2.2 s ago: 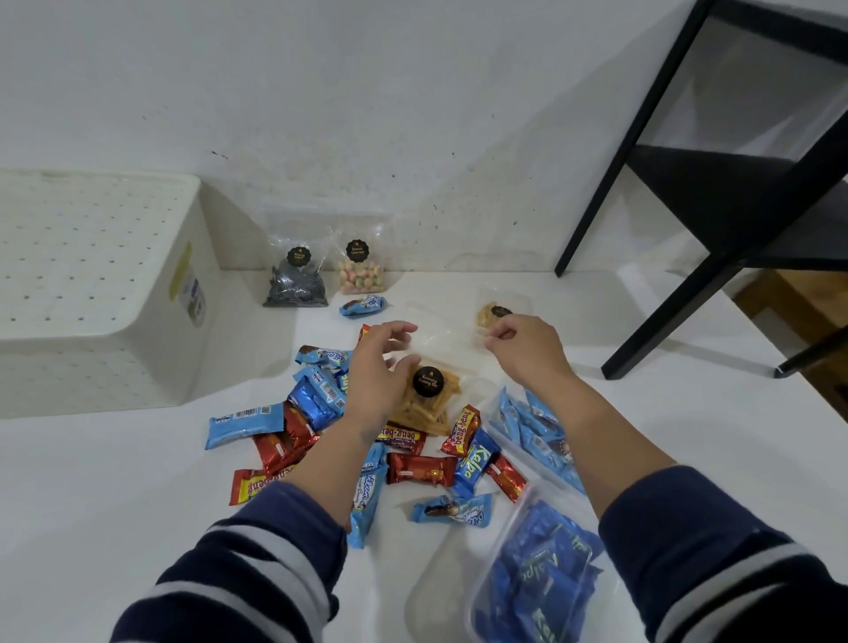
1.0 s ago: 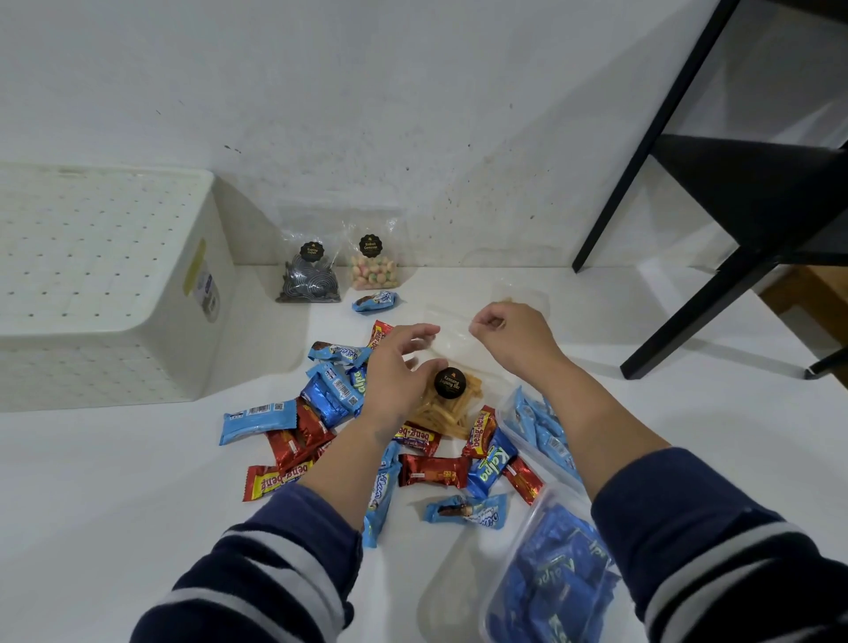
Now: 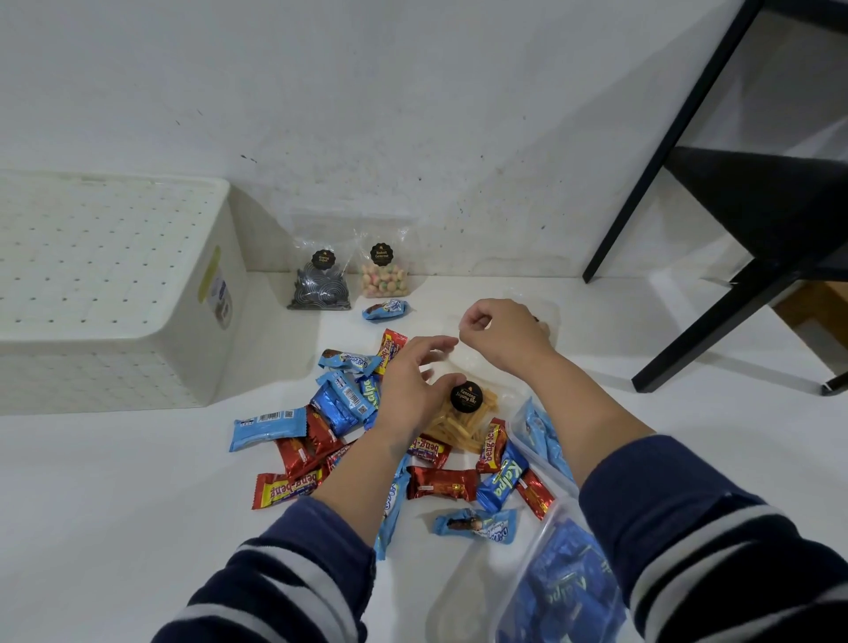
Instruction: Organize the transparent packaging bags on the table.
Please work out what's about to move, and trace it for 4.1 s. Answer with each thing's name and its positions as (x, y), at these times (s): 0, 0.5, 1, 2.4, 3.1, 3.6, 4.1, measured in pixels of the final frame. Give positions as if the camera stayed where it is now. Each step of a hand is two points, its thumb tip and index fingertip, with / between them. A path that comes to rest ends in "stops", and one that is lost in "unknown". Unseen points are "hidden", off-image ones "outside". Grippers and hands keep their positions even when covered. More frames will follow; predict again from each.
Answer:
clear bag of orange snack sticks: (464, 407) (463, 407) (463, 407) (469, 411) (461, 405) (463, 403) (455, 382)
left hand: (464, 374)/(459, 340) (462, 373)/(458, 340) (465, 370)/(461, 336) (476, 371)/(468, 335) (469, 357)/(462, 331) (475, 327)/(478, 342) (446, 390)/(440, 334)
right hand: (465, 326)/(460, 331) (471, 321)/(456, 326) (505, 333)/(482, 318) (495, 339)/(488, 343) (499, 323)/(491, 335) (491, 334)/(486, 341) (487, 355)/(514, 342)

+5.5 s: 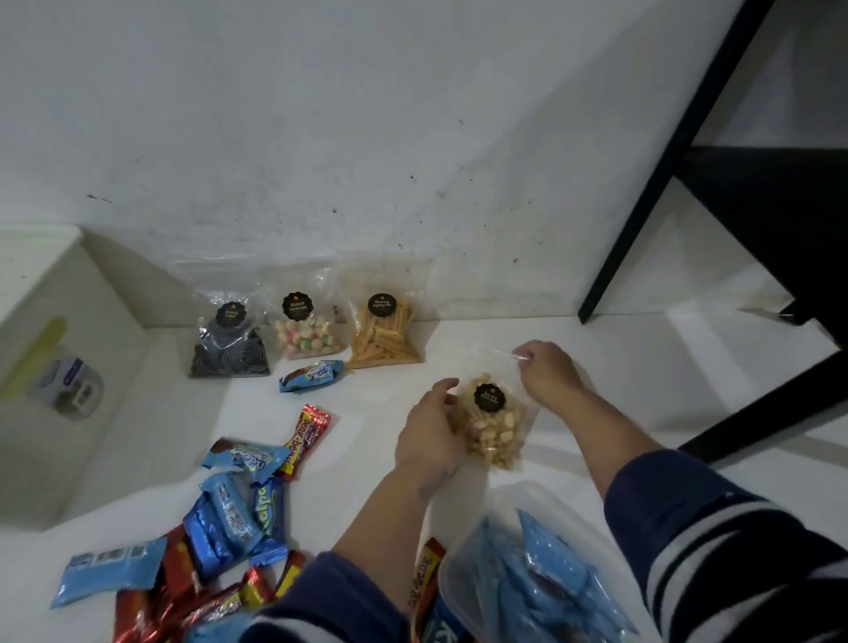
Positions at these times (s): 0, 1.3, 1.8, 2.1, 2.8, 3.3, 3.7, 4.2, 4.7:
clear bag of pale nuts: (490, 411) (389, 497) (401, 494) (405, 494) (416, 491) (418, 486) (418, 483) (414, 506) (416, 512)
left hand: (466, 428)/(458, 380) (379, 486)/(364, 405) (389, 490)/(377, 405) (389, 488)/(382, 408) (400, 489)/(389, 415) (401, 487)/(389, 417) (399, 489)/(387, 419) (394, 416)/(412, 424) (408, 427)/(417, 436)
right hand: (529, 362)/(513, 351) (455, 404)/(452, 407) (442, 398)/(437, 402) (434, 396)/(427, 404) (411, 389)/(406, 392) (399, 392)/(395, 405) (392, 392)/(381, 398) (433, 430)/(422, 416) (425, 445)/(410, 454)

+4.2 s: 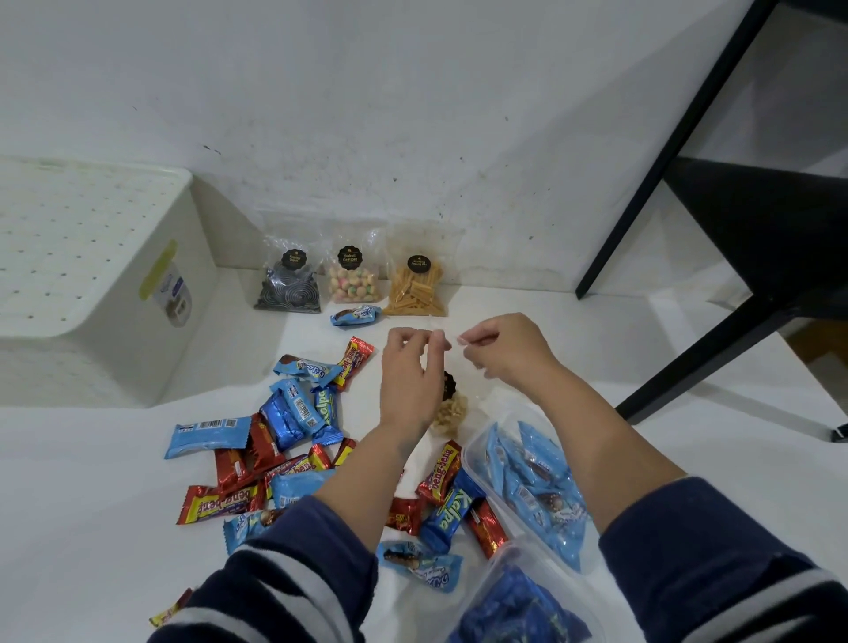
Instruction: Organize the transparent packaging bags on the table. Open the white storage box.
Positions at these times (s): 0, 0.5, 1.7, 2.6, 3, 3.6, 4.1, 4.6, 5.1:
clear bag of pale nuts: (449, 400) (450, 402) (455, 355) (473, 290) stops
white perforated box lid: (66, 243) (66, 243) (66, 243) (66, 243) (66, 243) (66, 243) (145, 260) (164, 264) (114, 238)
left hand: (441, 333)/(451, 343) (450, 342)/(454, 351) (444, 356)/(440, 318) (455, 307)/(455, 285) (337, 363)/(336, 332) outside outside outside outside
right hand: (467, 348)/(457, 339) (463, 354)/(451, 360) (484, 342)/(503, 315) (488, 307)/(481, 283) (374, 351)/(382, 316) outside/(43, 343) (72, 255)/(131, 216) (38, 237)/(125, 212) outside

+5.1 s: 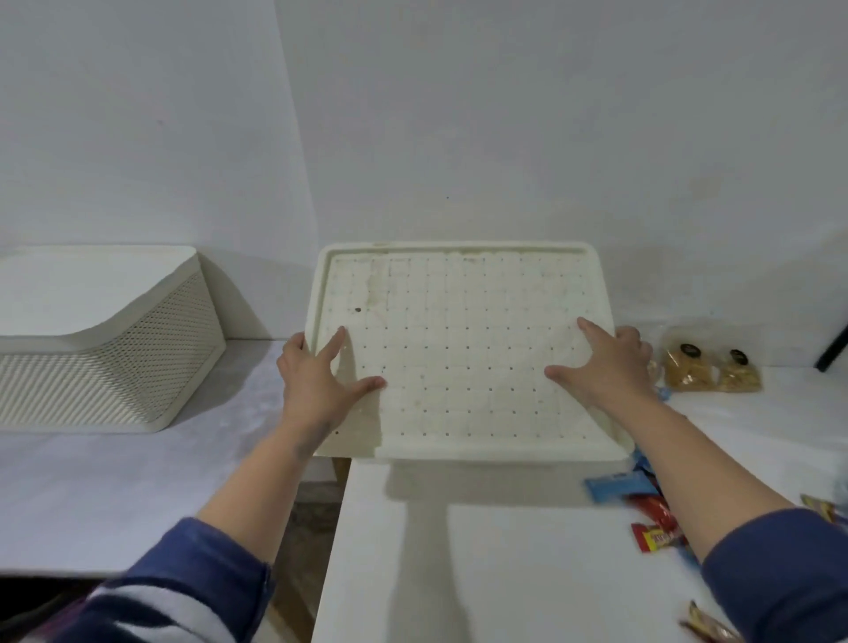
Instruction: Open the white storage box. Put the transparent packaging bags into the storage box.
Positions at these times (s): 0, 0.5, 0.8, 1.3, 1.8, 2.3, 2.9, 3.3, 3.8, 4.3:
clear bag of dark snacks: (601, 369) (601, 369) (601, 369) (601, 369) (601, 369) (601, 369) (606, 375) (621, 334) (487, 278) (396, 361)
clear bag of pastel candies: (639, 365) (639, 365) (639, 365) (639, 365) (639, 365) (639, 365) (656, 357) (672, 322) (553, 277) (459, 361)
white perforated box lid: (464, 349) (445, 564) (450, 621) (459, 597) stops
left hand: (384, 374)/(336, 325) outside/(318, 560) outside/(328, 597) (449, 593)/(443, 548) (632, 356)/(635, 352) (594, 338)/(606, 325) (592, 332)/(613, 333) (615, 298)/(631, 284) (468, 230)/(493, 214) (387, 310)/(407, 309)
right hand: (543, 365)/(584, 316) (545, 637)/(588, 553) outside/(578, 600) (577, 619)/(586, 574) (685, 430)/(681, 412) (664, 328)/(649, 314) (682, 328)/(670, 337) (694, 288)/(681, 267) (585, 237)/(567, 208) (472, 322)/(447, 320)

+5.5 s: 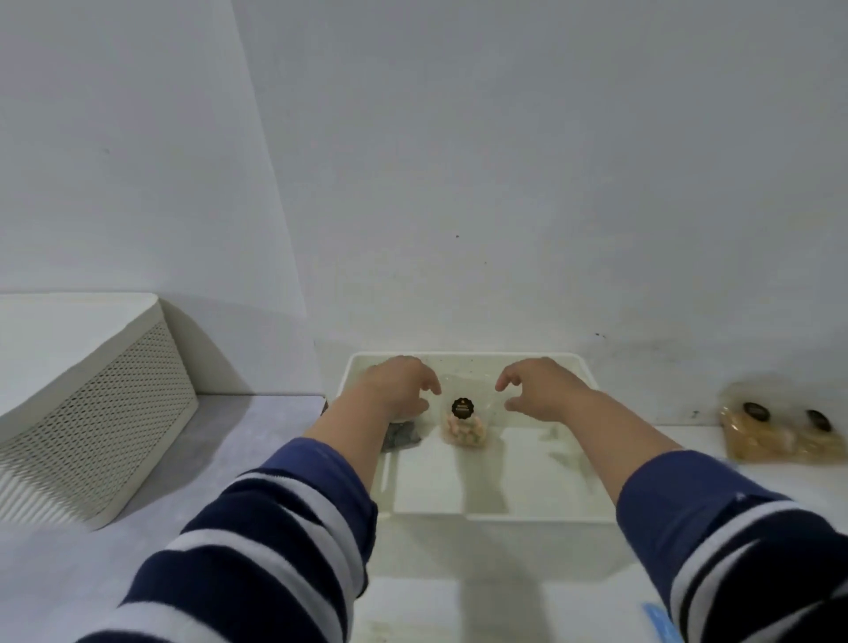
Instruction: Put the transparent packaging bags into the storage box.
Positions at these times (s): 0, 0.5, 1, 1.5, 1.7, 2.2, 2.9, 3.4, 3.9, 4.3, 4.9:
clear bag of orange snack sticks: (754, 427) (754, 427) (754, 427) (760, 429) (753, 430) (773, 395) (495, 415) (430, 418) (438, 429) (438, 429) (432, 423)
clear bag of pale nuts: (818, 435) (818, 435) (818, 435) (823, 434) (825, 440) outside (614, 427) (532, 412) (522, 430) (532, 429) (640, 490)
left hand: (424, 398)/(442, 390) (697, 449)/(701, 439) (783, 440)/(775, 421) (765, 444)/(756, 403) (759, 450)/(749, 403) (779, 420)/(770, 359) (496, 450)/(482, 363) (430, 440)/(407, 364) (420, 440)/(419, 377) (418, 430)/(416, 412) (709, 537)/(695, 499)
right hand: (507, 400)/(496, 386) (776, 480)/(763, 465) outside (826, 442)/(817, 404) (830, 454)/(819, 408) outside (615, 433)/(616, 353) (549, 416)/(548, 370) (521, 433)/(543, 393) (533, 432)/(549, 390) (828, 583)/(804, 550)

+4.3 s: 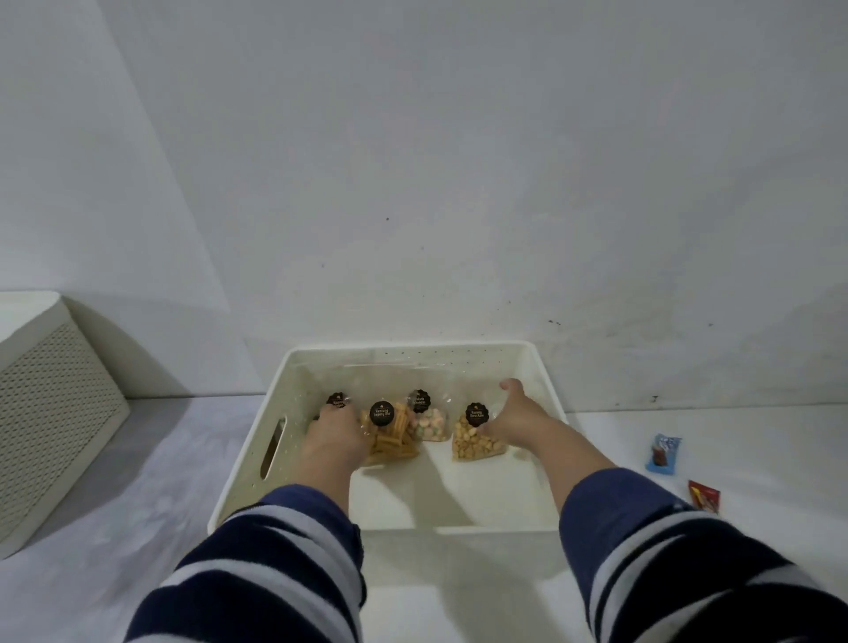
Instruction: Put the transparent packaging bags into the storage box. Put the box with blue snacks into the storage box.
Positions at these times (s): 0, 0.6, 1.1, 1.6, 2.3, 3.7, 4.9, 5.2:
clear bag of pale nuts: (477, 428) (577, 500) (769, 639) hidden hidden hidden hidden hidden
clear tub of light blue snacks: outside outside outside outside outside outside (607, 579) (488, 440)
left hand: (358, 433)/(358, 412) (641, 561)/(632, 514) outside outside outside outside outside/(505, 522) (443, 482)/(388, 378)
right hand: (480, 431)/(500, 382) (768, 606)/(746, 566) outside outside outside outside outside/(724, 476) (532, 469)/(574, 356)

